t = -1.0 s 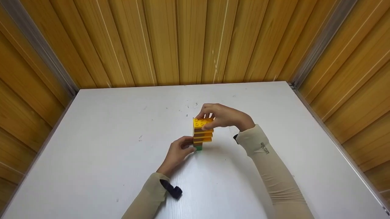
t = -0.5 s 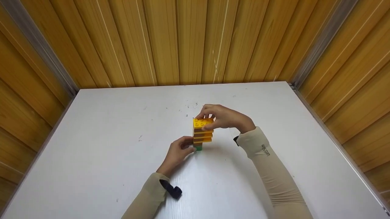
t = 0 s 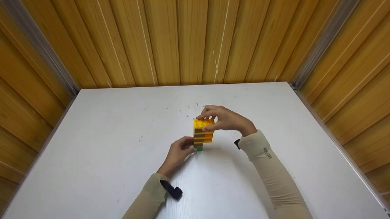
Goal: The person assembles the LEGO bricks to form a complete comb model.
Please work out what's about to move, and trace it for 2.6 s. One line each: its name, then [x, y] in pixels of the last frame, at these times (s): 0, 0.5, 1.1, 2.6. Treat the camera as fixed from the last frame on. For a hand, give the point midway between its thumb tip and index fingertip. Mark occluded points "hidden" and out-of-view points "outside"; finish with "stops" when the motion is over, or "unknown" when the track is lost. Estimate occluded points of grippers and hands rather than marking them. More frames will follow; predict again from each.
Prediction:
yellow, brown and green LEGO comb model: [202, 135] [201, 135] [200, 131] [197, 126]
left hand: [199, 146] [199, 146] [198, 143] [197, 136]
right hand: [204, 127] [204, 125] [211, 120] [207, 125]

